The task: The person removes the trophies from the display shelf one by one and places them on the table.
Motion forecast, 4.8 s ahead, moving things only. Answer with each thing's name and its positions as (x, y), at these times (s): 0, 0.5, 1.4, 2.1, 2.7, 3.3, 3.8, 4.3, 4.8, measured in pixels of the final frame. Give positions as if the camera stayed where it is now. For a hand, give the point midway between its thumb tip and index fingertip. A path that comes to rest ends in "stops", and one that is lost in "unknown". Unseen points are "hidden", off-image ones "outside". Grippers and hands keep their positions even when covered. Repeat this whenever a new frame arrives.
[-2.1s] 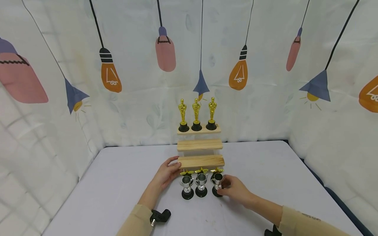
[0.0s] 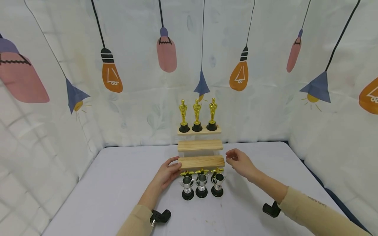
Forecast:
gold statuette trophy: (213, 115) (213, 115) (213, 115) (213, 115) (212, 115) (215, 117) (217, 119) (218, 123) (213, 131)
right hand: (222, 159) (218, 150) (213, 134) (208, 123) (206, 123) (208, 125) (211, 127) (211, 131) (205, 140)

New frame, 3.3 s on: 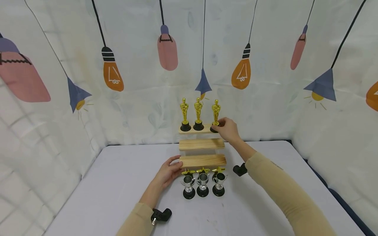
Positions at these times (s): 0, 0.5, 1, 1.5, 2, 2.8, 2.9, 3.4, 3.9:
gold statuette trophy: (216, 116) (218, 118) (219, 122) (214, 130) (212, 139) (208, 152) (208, 154) (204, 161) (201, 168)
right hand: (209, 124) (212, 126) (212, 130) (206, 139) (204, 149) (201, 162) (200, 163) (196, 170) (193, 178)

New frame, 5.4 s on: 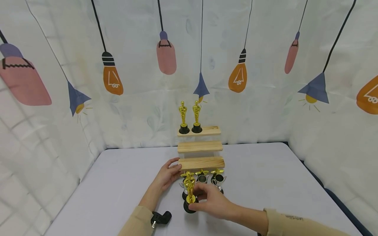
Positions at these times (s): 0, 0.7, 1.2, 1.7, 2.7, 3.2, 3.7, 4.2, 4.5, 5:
gold statuette trophy: (190, 193) (188, 201) (187, 200) (186, 201) (185, 204) (184, 202) (184, 201) (184, 200) (185, 199) (187, 200)
right hand: (183, 203) (181, 212) (180, 211) (179, 211) (178, 212) (179, 210) (178, 208) stops

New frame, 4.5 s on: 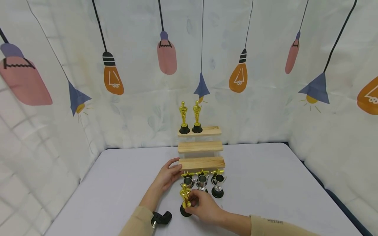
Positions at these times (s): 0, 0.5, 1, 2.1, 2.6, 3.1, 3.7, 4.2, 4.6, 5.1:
right hand: (180, 208) (181, 208) (185, 205) (197, 155) (195, 146) (195, 143) (197, 129) (194, 124) (191, 124) (191, 126)

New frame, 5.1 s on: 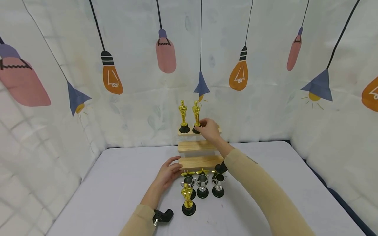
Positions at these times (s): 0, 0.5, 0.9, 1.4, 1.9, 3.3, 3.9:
gold statuette trophy: (197, 117) (196, 120) (196, 123) (194, 135) (197, 146) (200, 174) (201, 181)
right hand: (191, 125) (190, 128) (190, 132) (188, 144) (191, 156) (194, 182) (194, 189)

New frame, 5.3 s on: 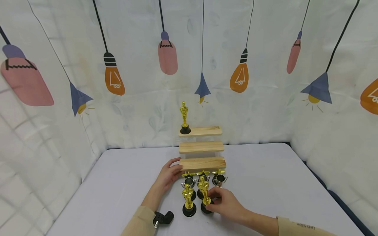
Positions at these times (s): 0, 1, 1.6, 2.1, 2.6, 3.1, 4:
right hand: (200, 205) (197, 209) (198, 210) (201, 203) (202, 190) (203, 180) (193, 155)

